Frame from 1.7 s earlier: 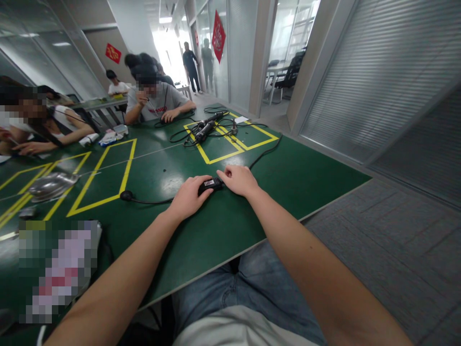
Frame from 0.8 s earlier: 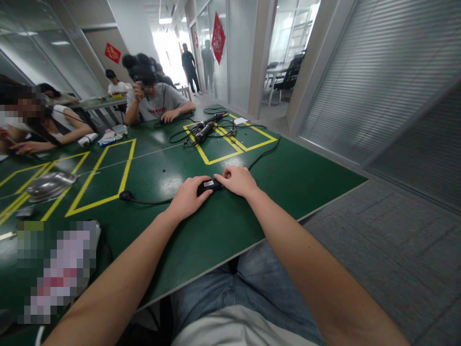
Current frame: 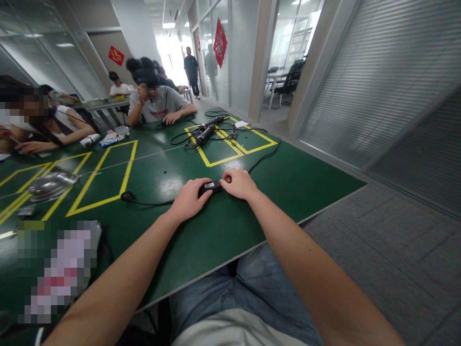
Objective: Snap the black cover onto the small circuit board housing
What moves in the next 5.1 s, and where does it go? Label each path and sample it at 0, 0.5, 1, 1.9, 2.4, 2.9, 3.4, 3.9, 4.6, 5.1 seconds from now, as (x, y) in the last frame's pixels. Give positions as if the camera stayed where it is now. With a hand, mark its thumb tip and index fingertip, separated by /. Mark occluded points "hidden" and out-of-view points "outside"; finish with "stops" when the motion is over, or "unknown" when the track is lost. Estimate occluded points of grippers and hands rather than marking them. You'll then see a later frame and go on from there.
black plastic cover with white label: (209, 185) (193, 182) (193, 181) (194, 181) (193, 181) (194, 178) (211, 184) stops
left hand: (209, 190)/(212, 182) (193, 181)/(191, 177) (198, 181)/(191, 194) (199, 182)/(191, 193) (197, 182)/(190, 178) (194, 181)/(194, 175) (210, 189)/(212, 181) stops

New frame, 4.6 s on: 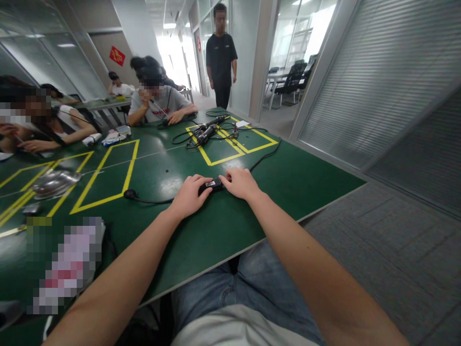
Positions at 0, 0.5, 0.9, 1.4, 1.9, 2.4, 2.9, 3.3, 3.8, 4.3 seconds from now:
black plastic cover with white label: (211, 183) (212, 183) (213, 182) (210, 181) (209, 181) (209, 181) (196, 178) stops
left hand: (210, 188)/(213, 181) (211, 189)/(214, 182) (211, 189)/(214, 181) (207, 186)/(208, 172) (207, 184)/(208, 174) (207, 184)/(206, 174) (195, 181)/(194, 179) (194, 181)/(188, 194) stops

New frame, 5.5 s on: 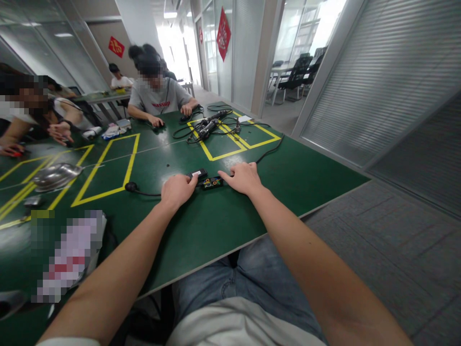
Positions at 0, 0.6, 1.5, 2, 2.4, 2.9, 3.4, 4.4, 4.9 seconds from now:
black plastic cover with white label: (197, 174) (197, 174) (212, 180) (212, 180) (199, 173) stops
left hand: (196, 175)/(191, 187) (200, 177)/(191, 188) (209, 184)/(209, 178) (209, 186)/(211, 178) (196, 176)/(193, 173) (195, 175)/(191, 187) (195, 176)/(190, 188) (204, 179)/(201, 172) (201, 177)/(201, 172)

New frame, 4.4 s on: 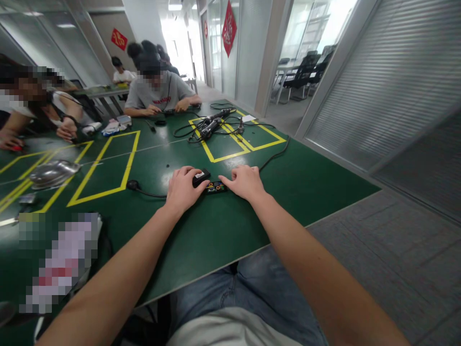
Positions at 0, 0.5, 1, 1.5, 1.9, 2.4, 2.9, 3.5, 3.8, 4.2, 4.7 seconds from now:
black plastic cover with white label: (200, 177) (201, 176) (203, 180) (204, 181) (205, 179) (202, 177) (218, 185) (217, 185) (217, 186) (200, 175) (198, 176)
left hand: (205, 180)/(202, 173) (202, 179)/(202, 174) (205, 185)/(204, 178) (206, 186)/(205, 178) (205, 181)/(206, 175) (201, 181)/(202, 174) (215, 190)/(222, 182) (213, 190)/(220, 183) (214, 191)/(220, 183) (197, 180)/(197, 173) (200, 178)/(195, 189)
right hand: (220, 177)/(232, 185) (221, 177)/(232, 188) (225, 183)/(233, 192) (228, 182)/(231, 193) (228, 181)/(231, 191) (227, 177)/(229, 187) (233, 171)/(229, 181) (229, 172)/(228, 183) (222, 176)/(228, 184) (230, 173)/(231, 183) (228, 173)/(234, 183)

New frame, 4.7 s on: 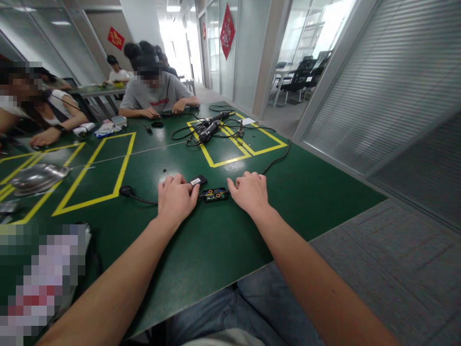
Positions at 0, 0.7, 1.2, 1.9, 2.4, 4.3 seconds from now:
black plastic cover with white label: (197, 182) (196, 182) (197, 182) (216, 192) (215, 191) (204, 182)
left hand: (198, 184)/(193, 195) (200, 184)/(192, 198) (200, 185)/(193, 183) (214, 198)/(218, 190) (213, 197)/(217, 189) (205, 186)/(202, 196)
right hand: (228, 179)/(234, 189) (228, 180)/(234, 191) (230, 180)/(235, 189) (223, 179)/(233, 189) (222, 181)/(232, 191) (258, 198)/(242, 184)

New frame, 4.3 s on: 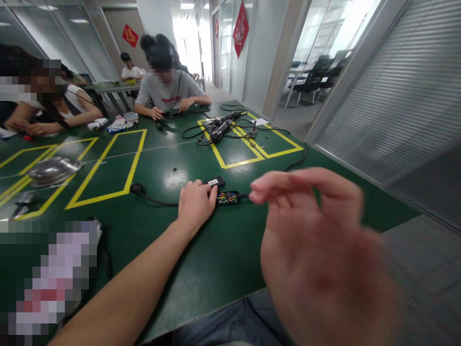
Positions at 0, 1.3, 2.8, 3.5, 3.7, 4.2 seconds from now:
black plastic cover with white label: (214, 183) (214, 182) (214, 182) (230, 188) (231, 190) (230, 193)
left hand: (215, 187)/(211, 197) (210, 185)/(208, 196) (213, 185)/(209, 181) (221, 191)/(230, 184) (222, 196)/(231, 189) (225, 199)/(232, 189)
right hand: (289, 210)/(268, 193) (245, 183)/(249, 197) (244, 186)/(249, 197) (240, 182)/(247, 192) (239, 182)/(245, 192) (232, 188)/(240, 193)

